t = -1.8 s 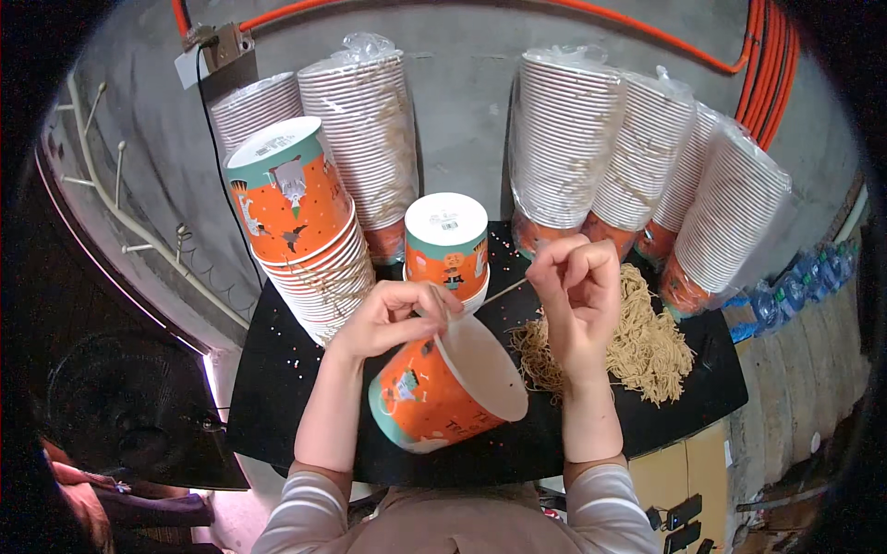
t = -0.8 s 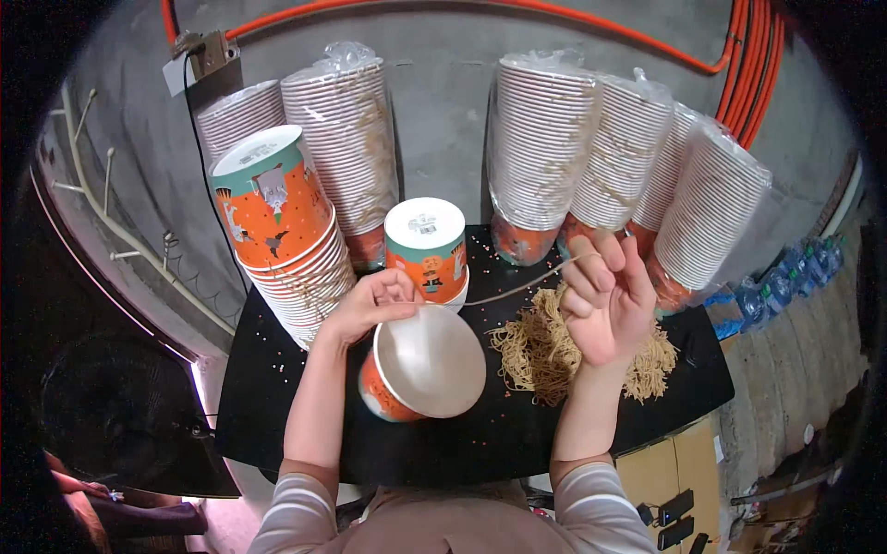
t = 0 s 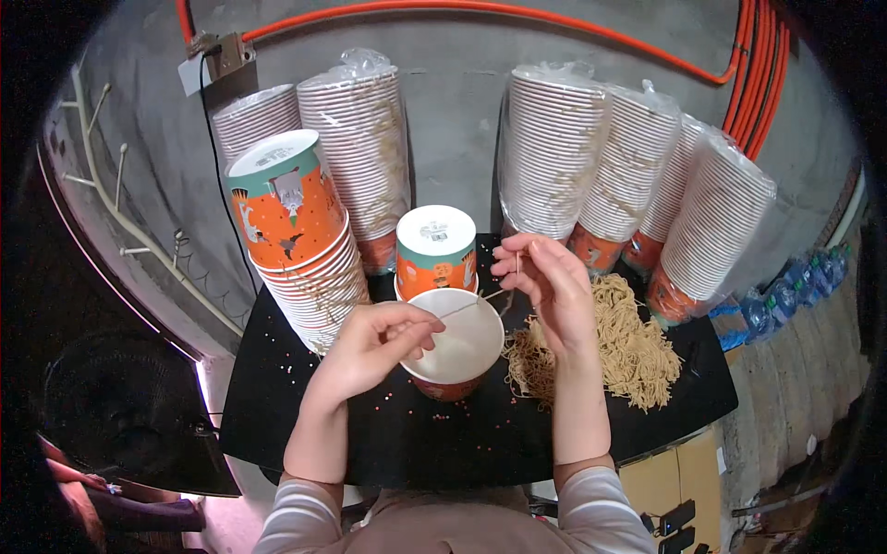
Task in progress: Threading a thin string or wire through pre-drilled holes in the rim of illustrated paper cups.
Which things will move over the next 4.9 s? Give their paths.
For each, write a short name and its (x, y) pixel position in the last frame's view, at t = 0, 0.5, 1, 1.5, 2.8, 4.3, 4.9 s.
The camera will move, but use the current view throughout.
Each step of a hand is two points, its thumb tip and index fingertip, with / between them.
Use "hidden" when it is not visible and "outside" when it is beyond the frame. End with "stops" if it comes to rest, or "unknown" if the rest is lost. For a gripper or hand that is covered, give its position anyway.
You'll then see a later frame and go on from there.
orange illustrated paper cup: (450, 345) (450, 345) (450, 345) (443, 341) (436, 360) (426, 315) (428, 321)
thin tan string: (478, 301) (440, 320) (438, 328) (469, 300) (429, 313) (441, 306) (434, 309)
left hand: (427, 327)/(439, 326) (429, 334)/(438, 328) (418, 334)/(422, 327) (408, 375)/(422, 359) (419, 309)/(419, 319) (418, 313)/(423, 267) (420, 309)/(433, 292)
right hand: (536, 241)/(508, 241) (422, 348)/(426, 304) (444, 336)/(441, 320) (476, 307)/(476, 294) (444, 331)/(445, 311) (453, 313)/(455, 303) (451, 317)/(446, 301)

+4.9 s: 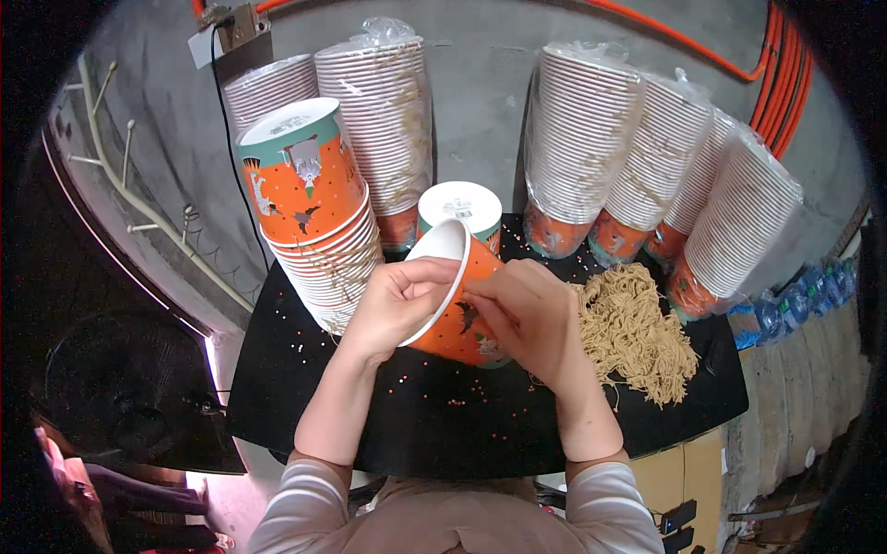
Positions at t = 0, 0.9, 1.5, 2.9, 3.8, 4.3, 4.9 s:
orange illustrated paper cup: (460, 305) (463, 335) (469, 344) (452, 356) (473, 334) (470, 355) (472, 349)
thin tan string: (462, 291) (448, 279) (468, 276) (465, 281) (469, 276) (472, 280) (469, 283)
left hand: (446, 290)/(460, 273) (439, 271)/(449, 270) (460, 299)/(464, 278) (452, 283)/(458, 280) (452, 284)/(462, 280) (459, 292)/(467, 278) (463, 303)/(463, 293)
right hand: (480, 301)/(477, 284) (457, 306)/(458, 277) (476, 286)/(478, 272) (487, 311)/(475, 286) (482, 285)/(487, 271) (480, 283)/(484, 269) (482, 295)/(484, 276)

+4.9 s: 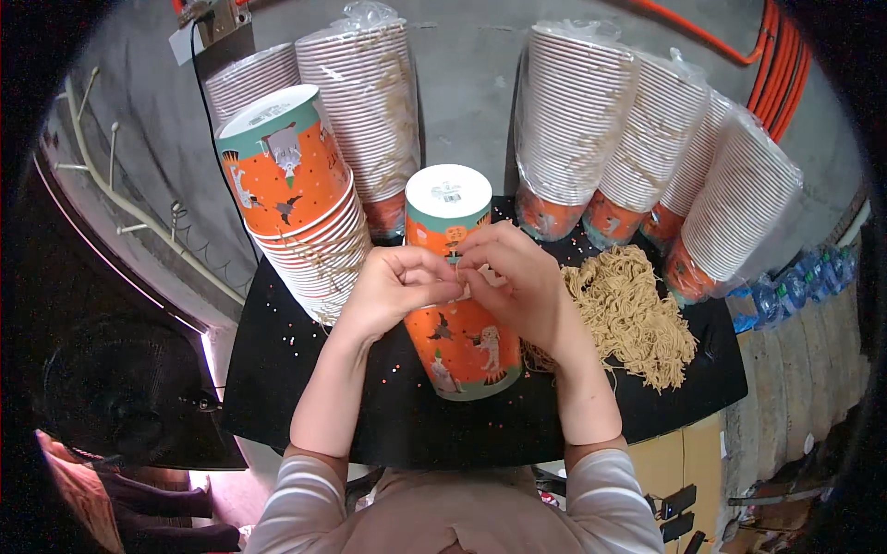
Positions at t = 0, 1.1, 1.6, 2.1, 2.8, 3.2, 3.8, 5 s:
thin tan string: (457, 270) (462, 250) (453, 262) (469, 259) (449, 273) (446, 271) (439, 271) (446, 259)
left hand: (452, 290)/(452, 280) (451, 272)/(458, 249) (445, 274)/(446, 268) (462, 269)/(459, 258) (441, 267)/(441, 271) (435, 262)/(443, 271) (415, 257)/(437, 260) (440, 264)/(440, 257)
right hand: (472, 282)/(472, 262) (469, 251)/(471, 240) (463, 271)/(460, 258) (474, 262)/(480, 258) (457, 275)/(459, 269) (455, 275)/(461, 265) (447, 271)/(454, 262) (454, 260)/(450, 256)

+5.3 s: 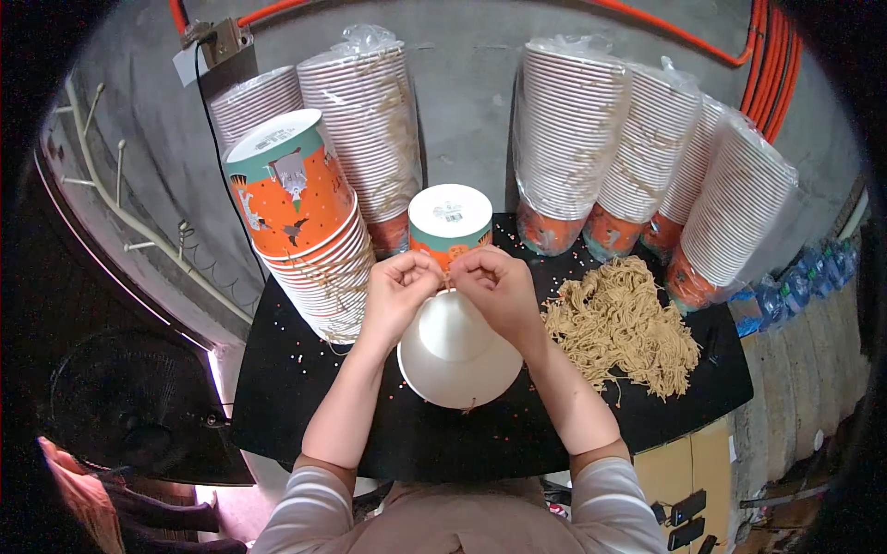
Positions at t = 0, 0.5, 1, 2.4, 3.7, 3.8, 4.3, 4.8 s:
orange illustrated paper cup: (459, 346) (458, 347) (460, 349) (431, 343) (466, 350) (466, 351) (412, 349) (408, 341)
thin tan string: (448, 278) (438, 277) (448, 279) (432, 286) (429, 295) (414, 310) (398, 268) (381, 280)
left hand: (436, 276)/(441, 274) (426, 273)/(433, 271) (440, 283)/(443, 275) (425, 283)/(427, 273) (434, 285)/(423, 268) (434, 290)/(421, 273) (385, 263)/(390, 234) (388, 292)/(383, 257)
right hand: (457, 275)/(455, 271) (448, 286)/(450, 282) (450, 288)/(451, 280) (433, 299)/(441, 291) (443, 303)/(447, 290) (445, 300)/(449, 289) (453, 302)/(455, 290) (443, 304)/(452, 284)

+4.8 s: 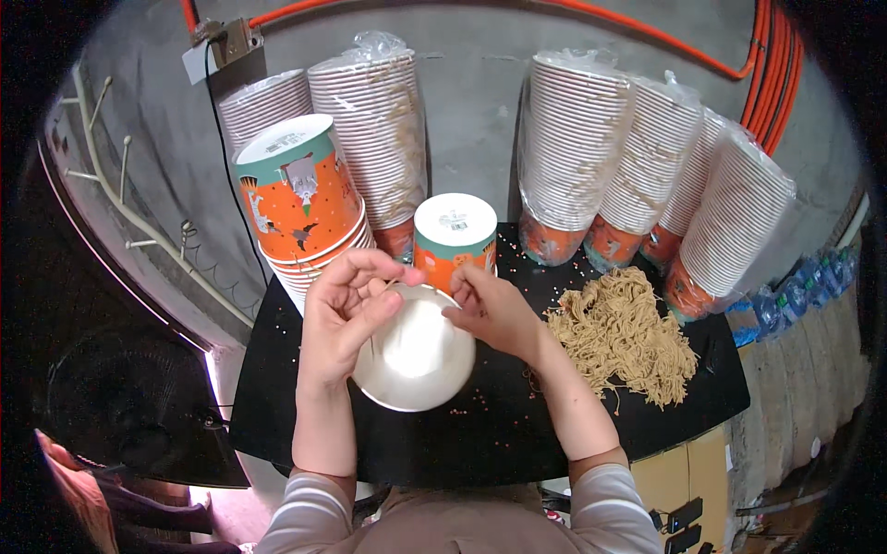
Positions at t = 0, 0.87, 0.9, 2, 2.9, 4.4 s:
orange illustrated paper cup: (413, 348) (409, 51) (393, 53) (295, 183) stops
thin tan string: (392, 287) (380, 203) (380, 205) hidden hidden hidden
orange illustrated paper cup: (455, 238) (455, 238) (455, 238) (447, 250) (472, 188) (478, 365)
left hand: (399, 299)/(395, 265) outside outside (444, 449)/(451, 449) (452, 308)/(414, 252) (430, 410)/(471, 343)
right hand: (448, 312)/(457, 292) (501, 129)/(517, 49) (486, 124)/(488, 40) (427, 243)/(476, 184) (479, 184)/(546, 134) (580, 283)/(576, 280)

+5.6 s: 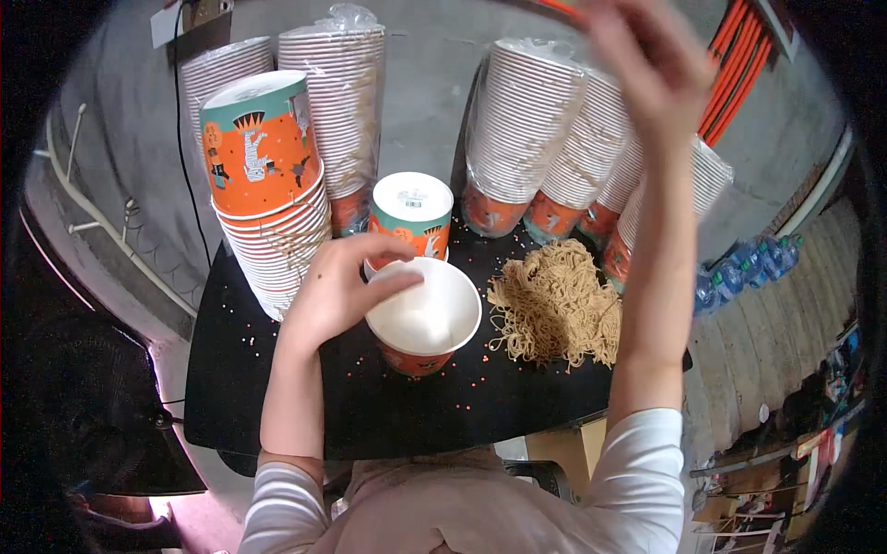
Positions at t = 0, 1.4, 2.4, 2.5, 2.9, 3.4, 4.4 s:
orange illustrated paper cup: (423, 316) (423, 316) (447, 238) (448, 236) (447, 256) (450, 230) (438, 233)
thin tan string: hidden (420, 262) (526, 324) (528, 330) (503, 347) (483, 338) (483, 341)
left hand: (413, 286)/(409, 251) (406, 247)/(410, 275) (390, 295)/(403, 257) (398, 301)/(412, 243) (437, 274)/(419, 211) (435, 283)/(419, 215) (443, 293)/(426, 228)
right hand: (600, 26)/(600, 30) (434, 267)/(432, 254) (498, 254)/(502, 247) (482, 259)/(490, 245) (460, 274)/(469, 255) (446, 286)/(454, 264) (449, 280)/(456, 265)

